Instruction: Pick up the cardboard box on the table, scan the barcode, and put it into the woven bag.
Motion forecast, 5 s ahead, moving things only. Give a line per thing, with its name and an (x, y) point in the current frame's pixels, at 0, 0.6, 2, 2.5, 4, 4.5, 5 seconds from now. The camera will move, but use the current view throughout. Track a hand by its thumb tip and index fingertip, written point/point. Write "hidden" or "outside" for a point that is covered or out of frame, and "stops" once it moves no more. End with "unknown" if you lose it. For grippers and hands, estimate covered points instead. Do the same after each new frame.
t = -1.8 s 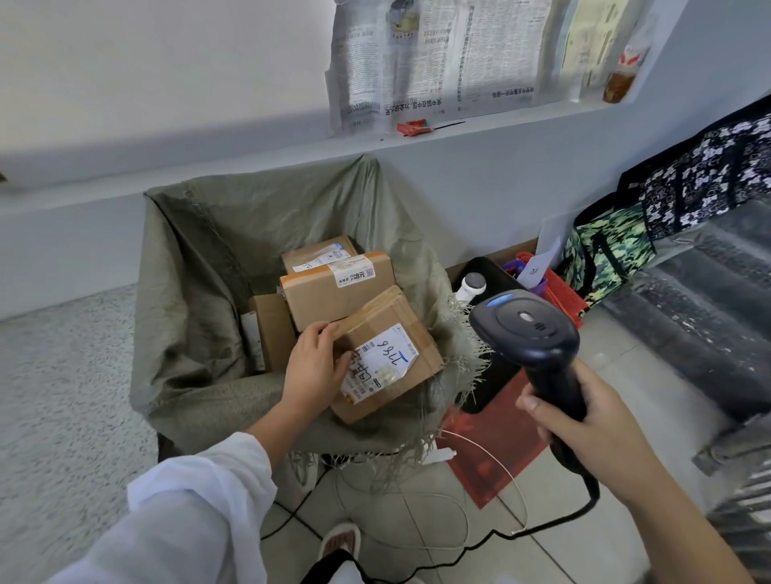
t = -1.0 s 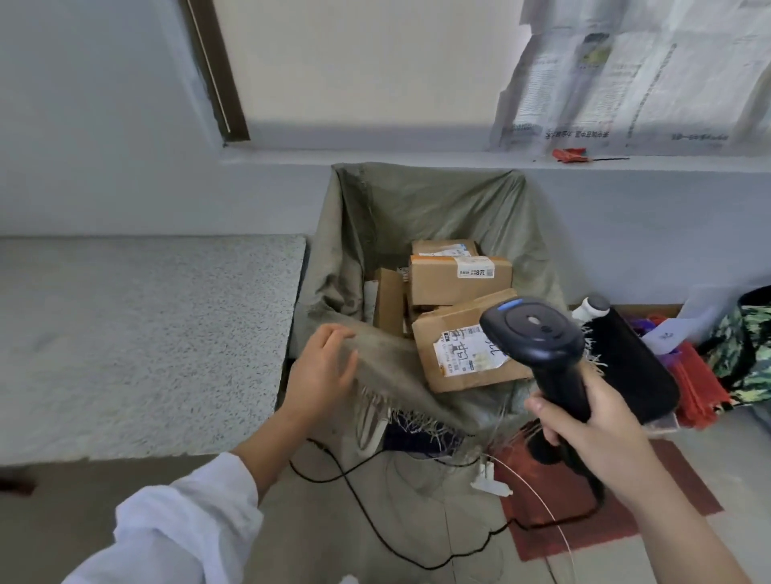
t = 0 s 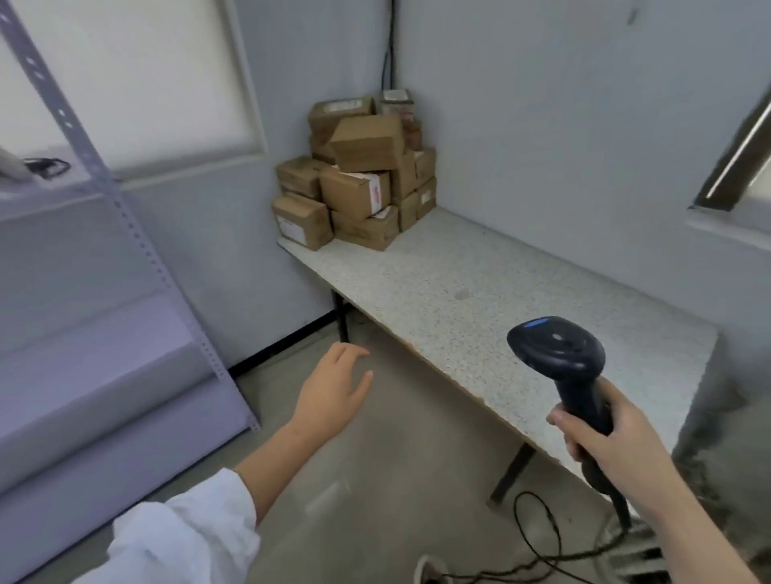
black handheld barcode scanner: (565, 365) (440, 233) (413, 166) (420, 173) (451, 202) (475, 224) (475, 226)
oblong plain cardboard box with white label: (367, 142) (367, 142) (365, 130) (384, 132) (426, 189) (438, 249) (437, 248)
left hand: (368, 366)/(366, 351) (333, 270)/(330, 261) (361, 141)/(337, 133) (380, 151)/(369, 136) (409, 212)/(407, 175) (432, 269)/(421, 238) (429, 266)/(429, 241)
right hand: (548, 412)/(557, 408) (435, 264)/(437, 255) (402, 186)/(405, 181) (407, 192)/(410, 187) (434, 219)/(439, 217) (458, 241)/(463, 236) (456, 241)/(463, 235)

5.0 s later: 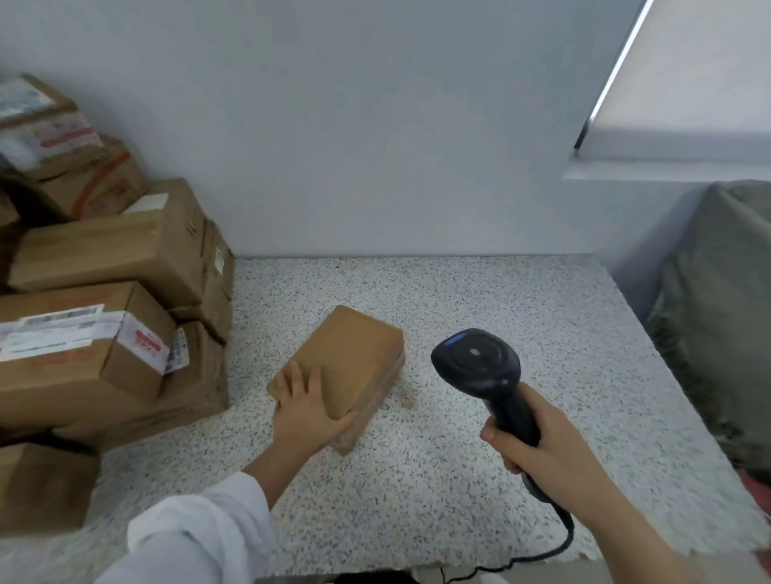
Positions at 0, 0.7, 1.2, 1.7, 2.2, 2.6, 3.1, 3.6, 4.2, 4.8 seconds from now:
black handheld barcode scanner: (485, 377) (438, 375) (430, 375) (433, 376) (444, 382) (434, 379) (401, 399) (384, 410) (383, 413) (445, 415)
oblong plain cardboard box with white label: (343, 371) (322, 363) (322, 355) (326, 367) (325, 364) (321, 361) (305, 342) (305, 342) (304, 341) (309, 337)
left hand: (357, 411)/(316, 361) (289, 365)/(279, 345) (330, 397)/(299, 346) (318, 399)/(275, 352) (343, 408)/(298, 355) (304, 374)/(284, 348) (319, 399)/(252, 348) (319, 397)/(253, 346) (318, 399)/(253, 347) (320, 397)/(265, 341)
right hand: (478, 429)/(485, 413) (430, 430)/(436, 413) (419, 428)/(426, 411) (423, 429)/(429, 412) (436, 436)/(441, 417) (426, 432)/(433, 416) (402, 457)/(403, 438) (391, 465)/(383, 452) (391, 469)/(381, 458) (430, 478)/(435, 460)

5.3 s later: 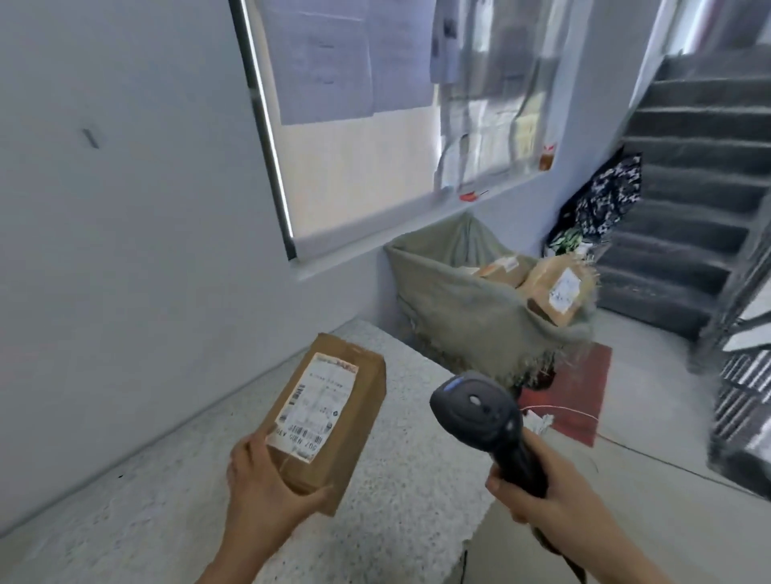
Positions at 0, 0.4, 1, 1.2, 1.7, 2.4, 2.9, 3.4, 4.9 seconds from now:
black handheld barcode scanner: (485, 424) (652, 312) (639, 223) (626, 208) (583, 194) (564, 209) (560, 210) (550, 221) (311, 439)
oblong plain cardboard box with white label: (323, 415) (503, 317) (529, 219) (506, 224) (472, 244) (462, 262) (472, 258) (506, 243) hidden
left hand: (337, 488)/(270, 421) (521, 371)/(444, 315) (545, 237)/(475, 233) (524, 226)/(461, 238) (488, 250)/(448, 254) (465, 277)/(446, 273) (474, 272)/(455, 274) (505, 253)/(489, 255) outside
right hand: (484, 485)/(484, 450) (644, 357)/(647, 332) (632, 251)/(636, 233) (621, 234)/(620, 219) (584, 213)/(585, 205) (572, 224)/(571, 220) (568, 226)/(567, 221) (561, 238)/(557, 229) (348, 475)/(339, 465)

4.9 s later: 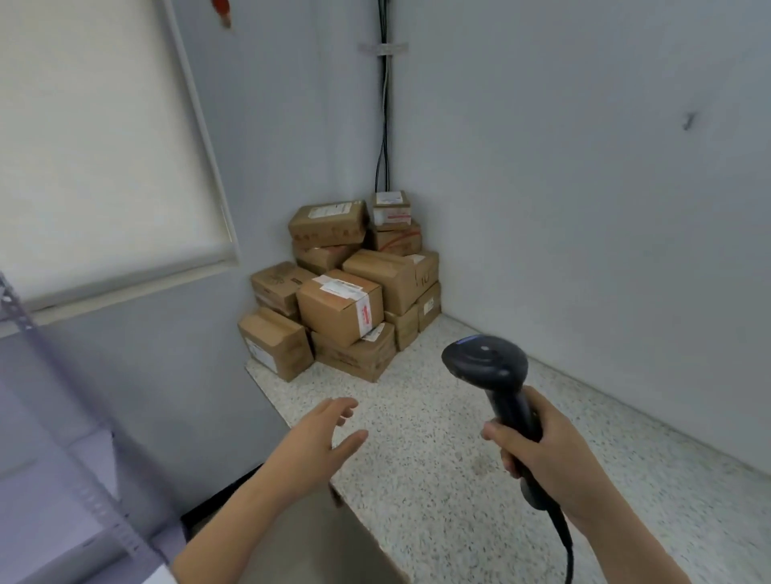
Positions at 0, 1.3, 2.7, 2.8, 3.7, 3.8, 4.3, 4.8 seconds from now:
black handheld barcode scanner: (494, 378) (386, 200) (416, 232) (416, 232) (420, 237) (419, 236) (431, 241) (458, 309)
small cardboard box with red-and-white tape: (390, 210) (375, 195) (392, 203) (396, 203) (395, 189) (397, 191) (397, 187) (399, 290)
left hand: (367, 424)/(363, 393) (382, 208)/(378, 188) (399, 198)/(398, 192) (399, 192)/(400, 192) (390, 178)/(393, 178) (395, 182)/(396, 179) (400, 199)/(394, 172) (412, 352)/(425, 319)
right hand: (481, 424)/(486, 413) (373, 219)/(376, 217) (394, 251)/(400, 248) (394, 251)/(400, 250) (396, 251)/(406, 255) (395, 251)/(405, 254) (411, 258)/(416, 259) (436, 332)/(442, 328)

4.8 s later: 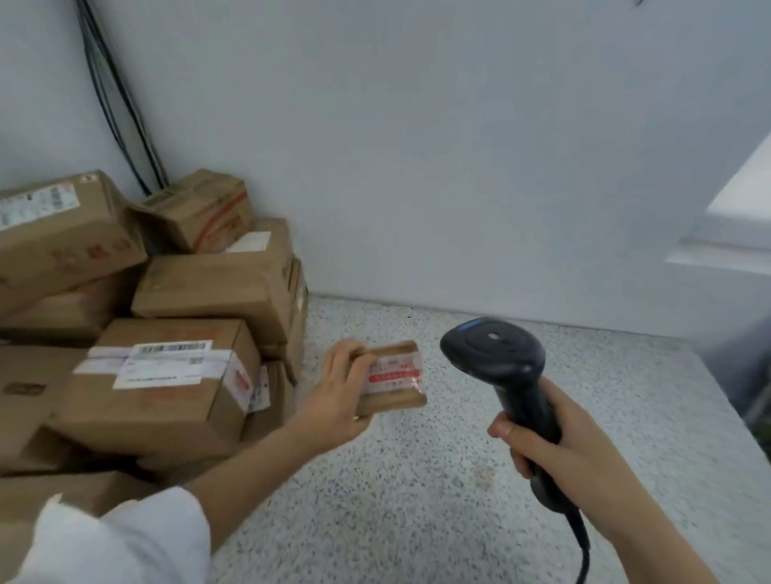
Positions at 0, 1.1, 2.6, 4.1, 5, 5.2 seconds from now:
black handheld barcode scanner: (504, 367) (608, 463) (585, 540) outside hidden hidden
small cardboard box with red-and-white tape: (383, 378) (406, 434) (454, 493) (575, 458) outside outside
left hand: (374, 416)/(375, 360) (429, 477)/(353, 445) (423, 536)/(422, 437) (575, 508)/(516, 399) outside outside
right hand: (492, 426)/(498, 415) (603, 525)/(609, 512) outside/(609, 580) outside unknown

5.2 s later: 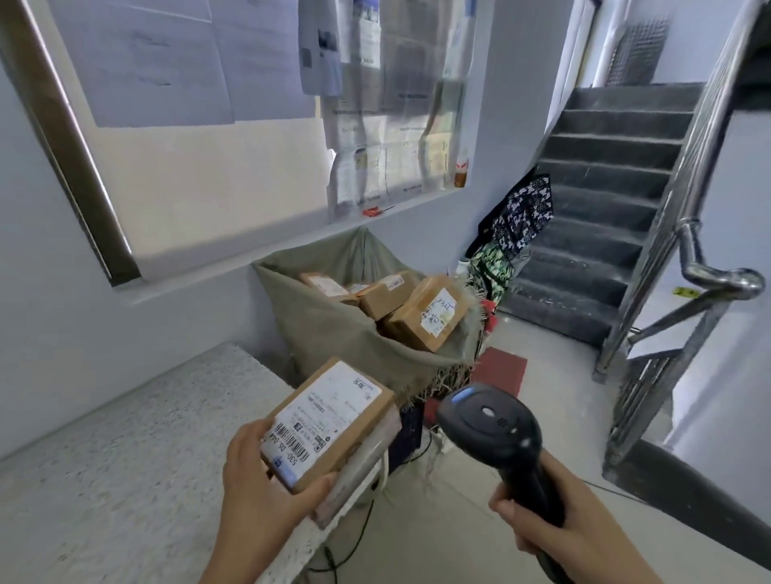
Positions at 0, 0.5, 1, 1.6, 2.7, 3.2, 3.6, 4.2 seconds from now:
black handheld barcode scanner: (500, 440) (521, 323) (492, 257) (454, 244) (440, 253) (419, 269) (357, 365) outside
small cardboard box with red-and-white tape: (331, 434) (397, 334) (381, 288) (368, 319) (378, 317) (376, 326) (376, 326) hidden
left hand: (332, 486)/(279, 418) (405, 351)/(363, 323) (389, 280)/(355, 267) (382, 318)/(353, 306) (385, 315)/(376, 315) (400, 325)/(392, 326) (327, 469)/(304, 472) outside
right hand: (490, 509)/(486, 466) (514, 366)/(517, 350) (485, 281)/(487, 275) (458, 263)/(458, 260) (448, 272)/(446, 269) (430, 290)/(427, 284) (382, 396)/(376, 385) outside

